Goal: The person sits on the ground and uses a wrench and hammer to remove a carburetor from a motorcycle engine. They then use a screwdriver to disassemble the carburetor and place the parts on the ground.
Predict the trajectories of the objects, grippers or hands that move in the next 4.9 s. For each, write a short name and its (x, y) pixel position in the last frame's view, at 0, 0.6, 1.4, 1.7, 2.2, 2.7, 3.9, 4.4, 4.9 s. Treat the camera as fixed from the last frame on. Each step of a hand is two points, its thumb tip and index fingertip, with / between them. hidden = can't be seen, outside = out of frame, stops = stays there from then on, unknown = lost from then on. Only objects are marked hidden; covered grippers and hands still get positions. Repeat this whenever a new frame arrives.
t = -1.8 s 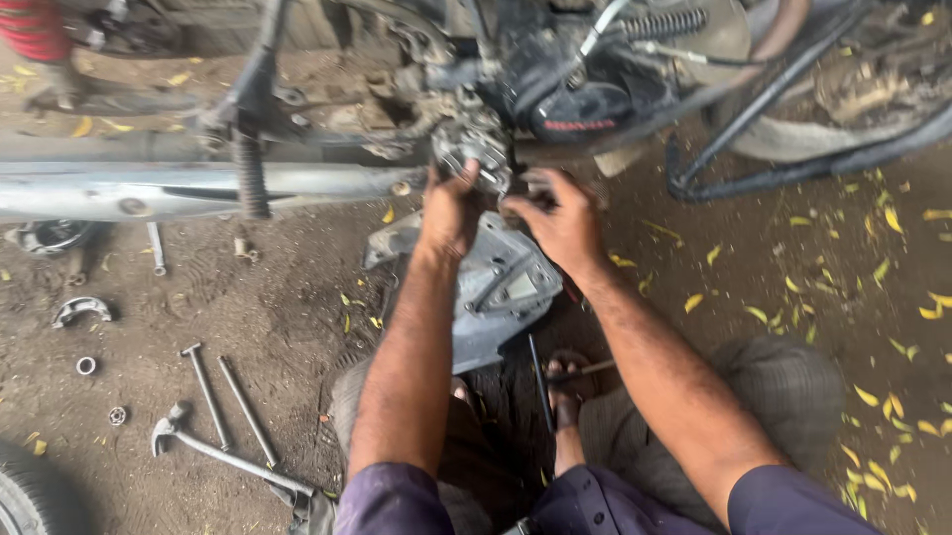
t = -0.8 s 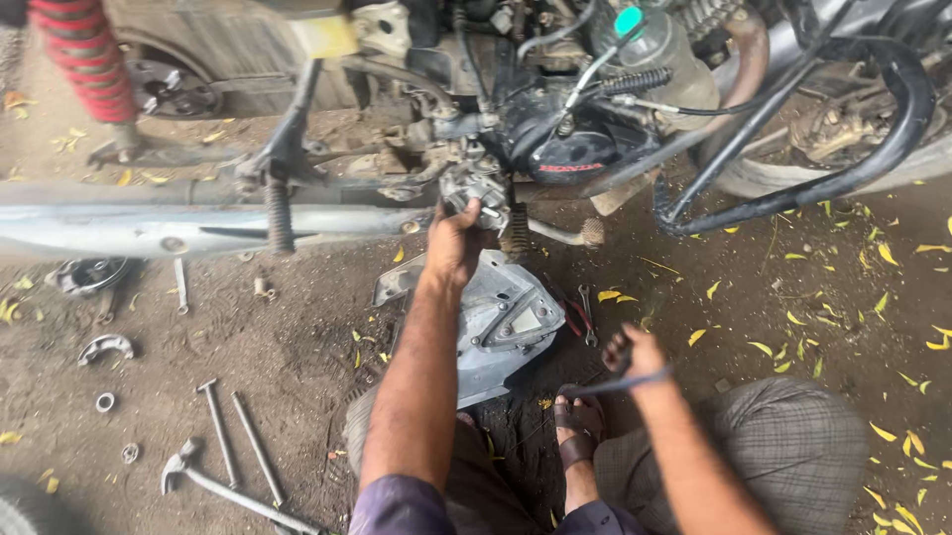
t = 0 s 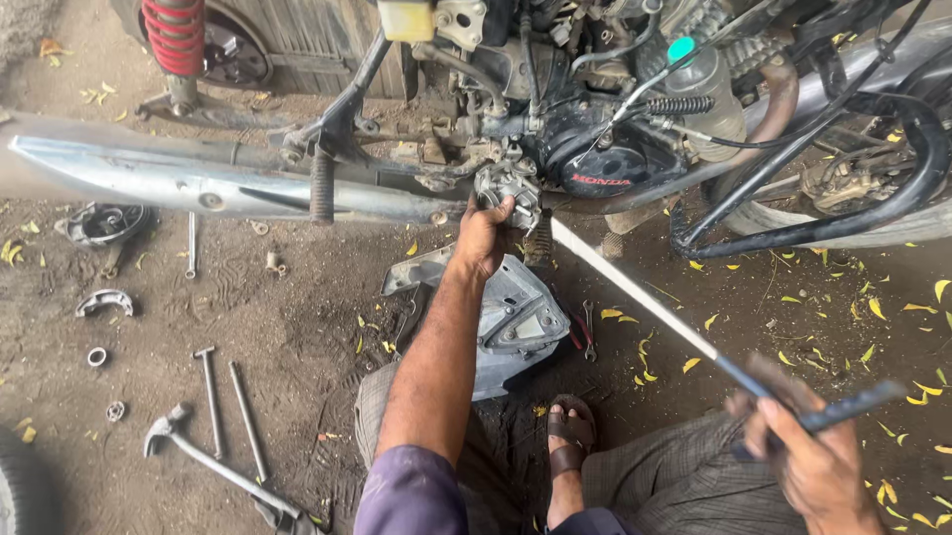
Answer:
grey metal carburetor: (507, 192) (505, 189) (508, 191) (515, 191) (520, 204) (517, 190) (510, 164) (521, 160) (511, 176)
long T-handle socket wrench: (677, 325) (658, 299) (669, 294) (639, 317) (580, 374) (574, 364) (569, 355) (568, 364) (575, 335)
left hand: (511, 198)/(500, 178) (509, 198)/(489, 179) (512, 199)/(485, 181) (474, 174)/(515, 185) (495, 185)/(481, 200) (514, 172)/(527, 185) (503, 156)/(498, 155) (511, 152)/(507, 151) (499, 170)/(508, 175)
right hand: (770, 414)/(748, 397) (751, 363)/(734, 341) (765, 349)/(740, 325) (730, 397)/(709, 363) (617, 464)/(606, 419) (604, 457)/(612, 415) (582, 448)/(604, 406) (582, 455)/(593, 412) (653, 450)/(618, 382)

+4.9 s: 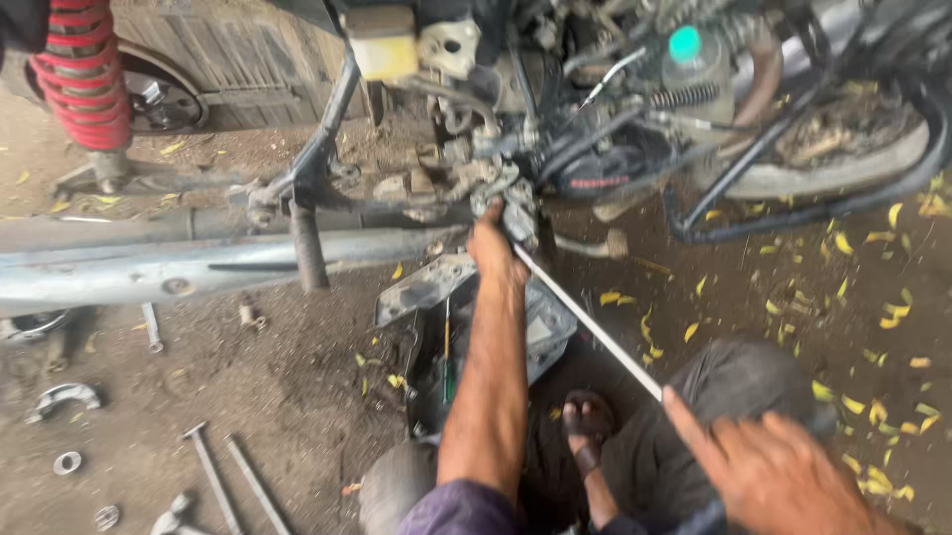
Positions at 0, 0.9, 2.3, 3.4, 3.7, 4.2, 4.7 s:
grey metal carburetor: (509, 204) (467, 201) (458, 218) (471, 198) (475, 201) (479, 200) (464, 198)
long T-handle socket wrench: (620, 354) (557, 357) (532, 334) (542, 321) (535, 323) (551, 323) (554, 318)
left hand: (495, 202)/(505, 203) (465, 208)/(424, 203) (449, 227)/(413, 215) (471, 201)/(440, 194) (474, 205)/(447, 196) (483, 200)/(442, 191) (449, 199)/(428, 191)
right hand: (736, 458)/(682, 399) (620, 450)/(610, 434) (572, 393)/(582, 386) (584, 390)/(590, 391) (591, 398)/(576, 380) (580, 367)/(588, 371) (589, 369)/(597, 377)

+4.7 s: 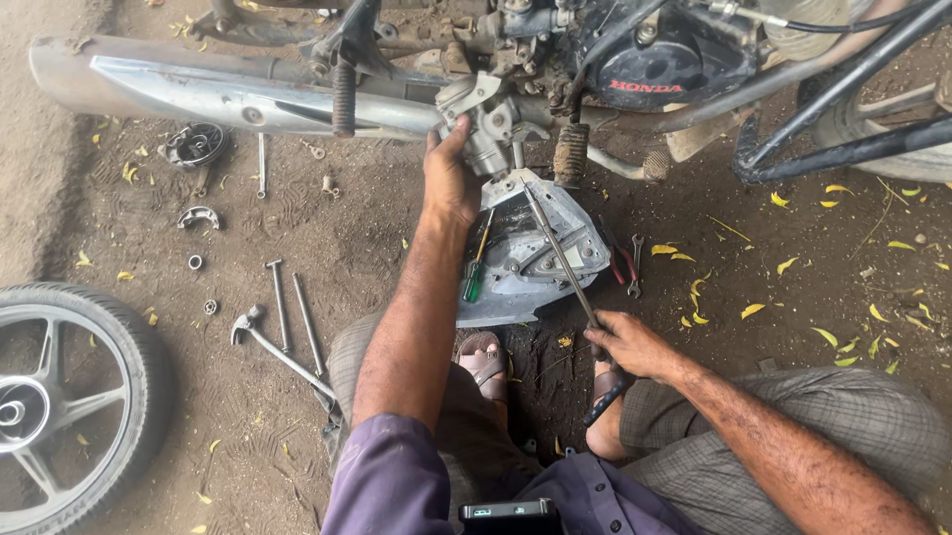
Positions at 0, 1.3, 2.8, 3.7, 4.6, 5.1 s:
grey metal carburetor: (485, 122) (485, 136) (504, 151) (527, 128) (532, 125) (570, 103)
long T-handle socket wrench: (568, 272) (552, 284) (601, 253) (597, 268) (591, 277) (609, 262)
left hand: (463, 118)/(454, 108) (448, 127)/(491, 131) (462, 129)/(507, 124) (479, 120)/(524, 114) (485, 123)/(540, 120) (527, 101)/(562, 89)
right hand: (587, 332)/(595, 343) (581, 335)/(589, 346) (628, 329)/(613, 333) (623, 326)/(608, 331) (607, 317)/(601, 331) (626, 308)/(607, 315)

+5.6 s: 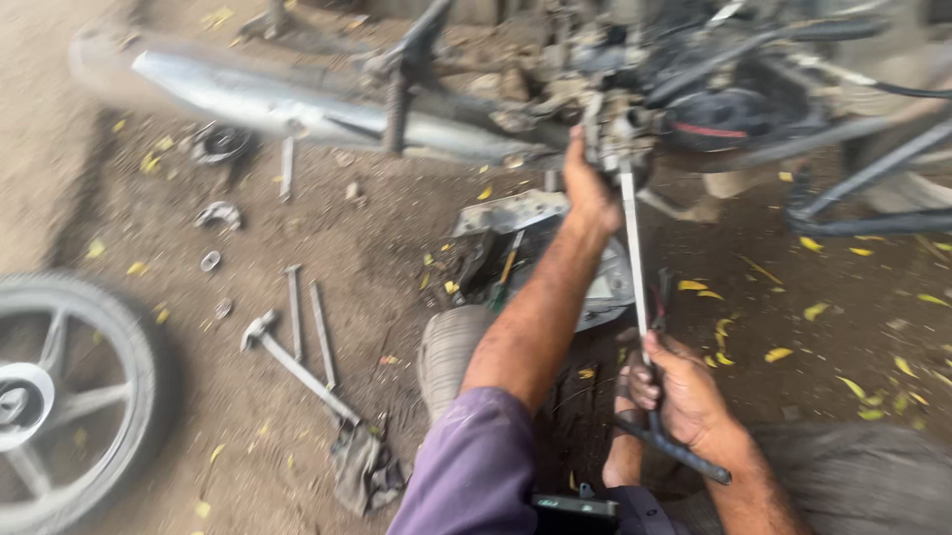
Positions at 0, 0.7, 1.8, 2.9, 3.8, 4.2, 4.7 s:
grey metal carburetor: (617, 132) (576, 159) (607, 144) (586, 164) (587, 171) (526, 177) (498, 202)
long T-handle socket wrench: (640, 294) (639, 320) (630, 313) (620, 325) (609, 321) (581, 323) (565, 320)
left hand: (573, 129)/(614, 126) (540, 160)/(586, 182) (603, 124)/(613, 141) (577, 144)/(593, 153) (577, 154)/(590, 154) (527, 171)/(497, 175) (504, 198)/(473, 196)
right hand: (647, 335)/(623, 340) (753, 381)/(642, 364) (660, 435)/(632, 399) (663, 482)/(648, 396) (622, 418)/(626, 391) (608, 404)/(601, 405) (601, 397)/(602, 400)

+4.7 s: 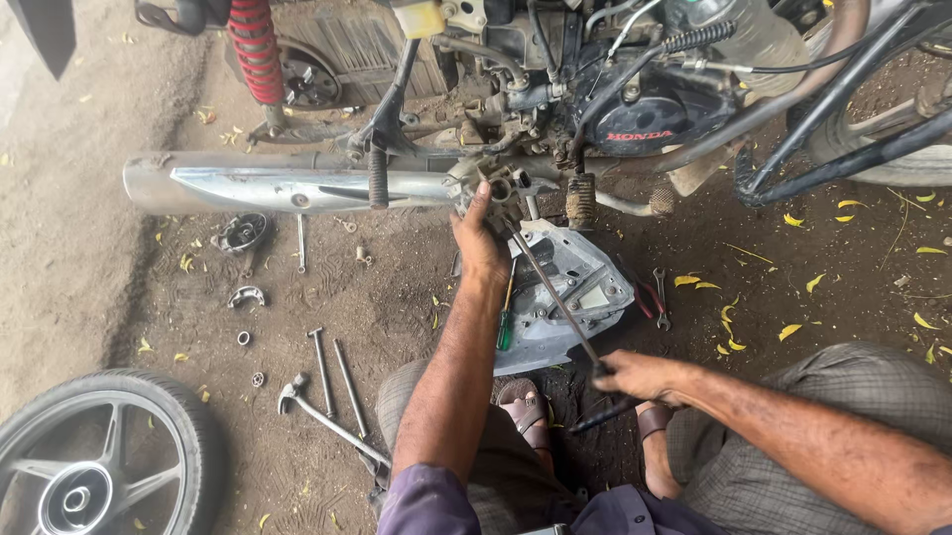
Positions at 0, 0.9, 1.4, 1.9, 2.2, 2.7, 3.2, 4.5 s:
grey metal carburetor: (488, 192) (497, 157) (496, 155) (492, 156) (492, 155) (486, 167) (465, 151) (491, 185)
long T-handle socket wrench: (564, 311) (562, 291) (558, 298) (548, 301) (545, 306) (553, 309) (561, 314) (574, 317)
left hand: (487, 188)/(470, 186) (495, 150)/(494, 147) (492, 150)/(498, 142) (487, 152)/(499, 149) (486, 152)/(502, 153) (480, 169)/(481, 153) (455, 152)/(462, 140) (476, 178)/(496, 173)
right hand: (592, 386)/(595, 391) (570, 375)/(587, 374) (566, 383)/(584, 372) (561, 386)/(576, 381) (565, 383)/(570, 380) (569, 378)/(581, 386) (584, 377)/(595, 389) (594, 381)/(604, 395)

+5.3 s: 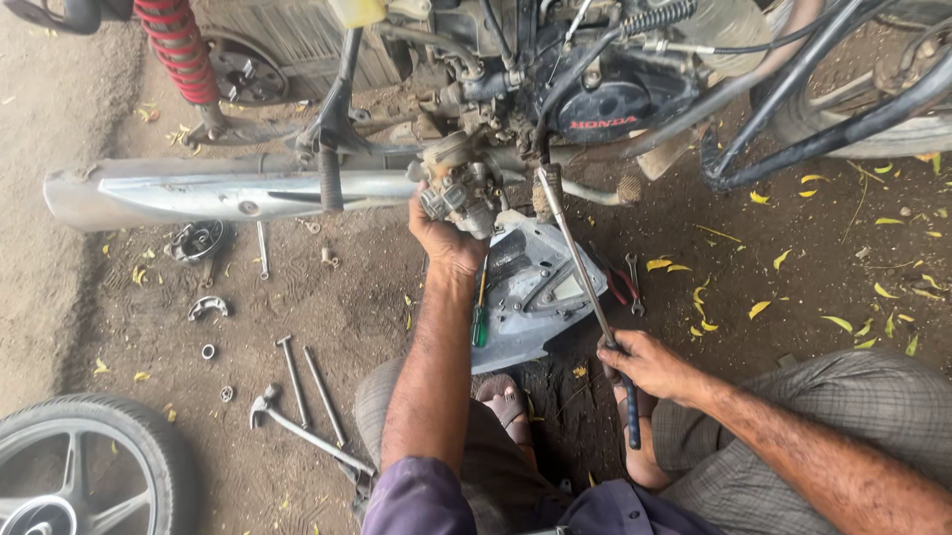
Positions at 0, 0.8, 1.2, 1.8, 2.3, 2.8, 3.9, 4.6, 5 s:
grey metal carburetor: (455, 189) (511, 138) (517, 139) (520, 144) (518, 137) (515, 138) (506, 135) (508, 130) (501, 122)
long T-handle socket wrench: (586, 285) (595, 290) (589, 285) (586, 279) (584, 273) (582, 273) (575, 276) (572, 281) (556, 278)
left hand: (417, 184)/(453, 159) (469, 142)/(509, 123) (481, 138)/(512, 123) (484, 148)/(512, 131) (484, 142)/(510, 123) (481, 139)/(507, 123) (541, 161)/(477, 166) (475, 125)/(499, 126) (466, 115)/(500, 111)
right hand: (600, 353)/(604, 364) (624, 365)/(604, 359) (617, 356)/(602, 342) (611, 344)/(598, 337) (610, 338)/(597, 335) (611, 338)/(595, 334) (594, 335)/(593, 335) (621, 369)/(602, 371) (599, 369)/(574, 371)

